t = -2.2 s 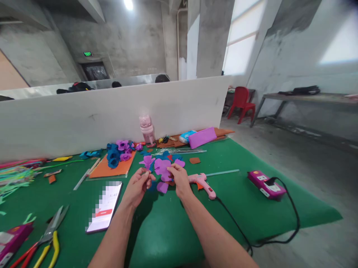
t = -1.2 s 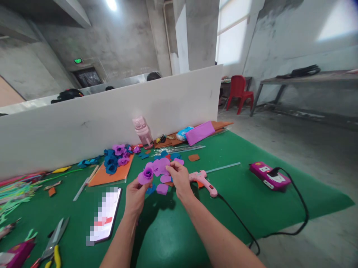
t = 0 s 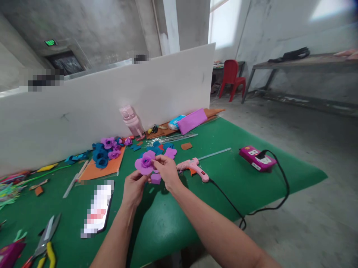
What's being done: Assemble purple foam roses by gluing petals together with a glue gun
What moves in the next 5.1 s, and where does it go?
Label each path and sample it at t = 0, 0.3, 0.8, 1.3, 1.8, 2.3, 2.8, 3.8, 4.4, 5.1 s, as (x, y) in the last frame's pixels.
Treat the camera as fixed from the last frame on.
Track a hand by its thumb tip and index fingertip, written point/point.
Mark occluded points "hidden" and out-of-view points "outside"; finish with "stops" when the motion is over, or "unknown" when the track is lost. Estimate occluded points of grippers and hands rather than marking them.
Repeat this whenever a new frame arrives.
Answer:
left hand: (151, 173)/(150, 174) (149, 175)/(149, 176) (148, 175)/(148, 175) (147, 176)/(147, 176) (147, 176)/(148, 175) (148, 174)/(147, 173) (149, 173)/(148, 173) (148, 174)/(147, 175) (149, 174)/(148, 174) (138, 170)/(140, 171)
right hand: (151, 160)/(153, 164) (149, 161)/(151, 164) (149, 162)/(150, 166) (149, 163)/(148, 167) (149, 163)/(148, 167) (151, 166)/(147, 165) (146, 172)/(144, 167) (149, 169)/(148, 171) (144, 173)/(145, 167) (144, 172)/(145, 165)

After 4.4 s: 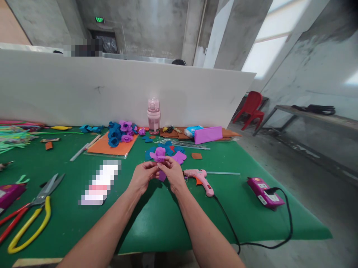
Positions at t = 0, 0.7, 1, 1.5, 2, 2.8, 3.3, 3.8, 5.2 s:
purple foam rose on wire stem: (159, 154) (159, 154) (158, 154) (158, 154) (159, 154) (155, 154) (155, 154) (150, 152) (154, 151)
left hand: (163, 166)/(160, 167) (154, 159)/(154, 161) (156, 161)/(154, 160) (157, 162)/(156, 161) (155, 159)/(155, 157) (155, 160)/(154, 160) (155, 160)/(153, 159) (150, 157)/(150, 158) (154, 157)/(153, 158)
right hand: (158, 164)/(160, 159) (158, 163)/(159, 157) (158, 163)/(160, 158) (158, 163)/(160, 160) (159, 162)/(161, 159) (156, 164)/(159, 158) (156, 167)/(154, 161) (160, 161)/(159, 161) (204, 185)/(205, 184)

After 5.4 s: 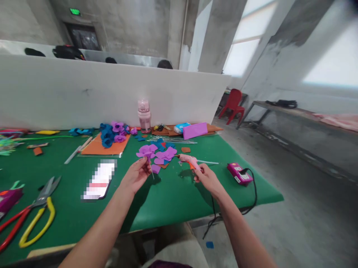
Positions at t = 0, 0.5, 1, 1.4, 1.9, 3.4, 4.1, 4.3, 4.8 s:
purple foam rose on wire stem: (147, 151) (149, 169) stops
pink hot glue gun: (191, 162) (186, 180) (176, 182) stops
left hand: (147, 158)/(147, 159) (150, 176)/(149, 177) (152, 177)/(150, 177) (152, 177)/(151, 176) (152, 177)/(151, 176) (152, 177)/(151, 176) (150, 177)/(150, 176) (151, 177)/(151, 177) (152, 178)/(152, 179)
right hand: (194, 170)/(195, 170) (185, 185)/(179, 188) (176, 192)/(171, 187) (173, 192)/(167, 186) (173, 192)/(167, 184) (173, 192)/(167, 183) (176, 193)/(171, 193) stops

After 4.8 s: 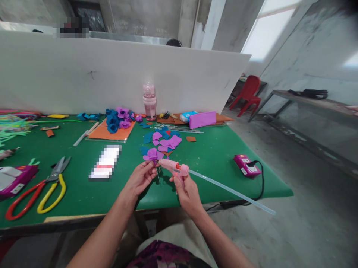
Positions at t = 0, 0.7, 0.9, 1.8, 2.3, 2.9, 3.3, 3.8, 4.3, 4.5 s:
purple foam rose on wire stem: (153, 155) (153, 155) (153, 155) (152, 152) (147, 136) (152, 137) (150, 137) (149, 137) stops
pink hot glue gun: (176, 167) (176, 167) (177, 168) (198, 156) stops
left hand: (154, 163)/(153, 164) (156, 164)/(155, 163) (156, 164)/(155, 163) (154, 160)/(153, 159) (151, 142)/(149, 141) (156, 143)/(154, 143) (154, 144)/(153, 143) (154, 144)/(152, 143) stops
right hand: (176, 178)/(172, 178) (176, 178)/(172, 178) (177, 179)/(174, 179) (199, 156)/(203, 158) (158, 144)/(155, 139) (157, 144)/(154, 139) (157, 146)/(154, 140) (155, 147)/(152, 140) (156, 147)/(151, 142) (158, 146)/(154, 141)

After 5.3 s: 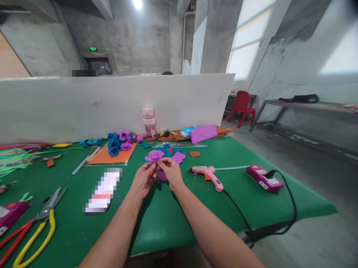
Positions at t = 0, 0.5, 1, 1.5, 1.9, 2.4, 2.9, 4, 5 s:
left hand: (158, 164)/(156, 164) (157, 164)/(155, 164) (158, 165)/(154, 165) (158, 164)/(155, 165) (158, 166)/(155, 163) (149, 159)/(151, 162) (153, 163)/(152, 164) (156, 164)/(154, 164) (152, 164)/(150, 166)

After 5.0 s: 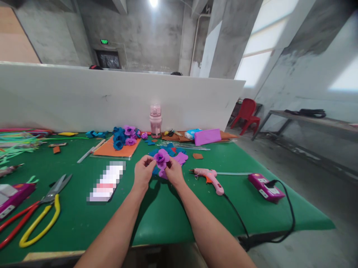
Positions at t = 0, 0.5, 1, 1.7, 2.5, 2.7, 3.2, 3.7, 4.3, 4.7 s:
left hand: (157, 160)/(155, 163) (156, 160)/(154, 162) (157, 158)/(156, 161) (156, 158)/(154, 159) (157, 158)/(157, 160) (156, 158)/(155, 160) (152, 157)/(152, 155) (155, 158)/(155, 157) (156, 162)/(158, 156) (154, 162)/(157, 159)
right hand: (162, 164)/(159, 159) (161, 165)/(158, 160) (162, 166)/(158, 162) (159, 165)/(158, 161) (161, 167)/(158, 164) (161, 167)/(157, 164) (163, 161)/(163, 159) (163, 161)/(162, 163) (162, 166)/(157, 166) (162, 167)/(157, 167)

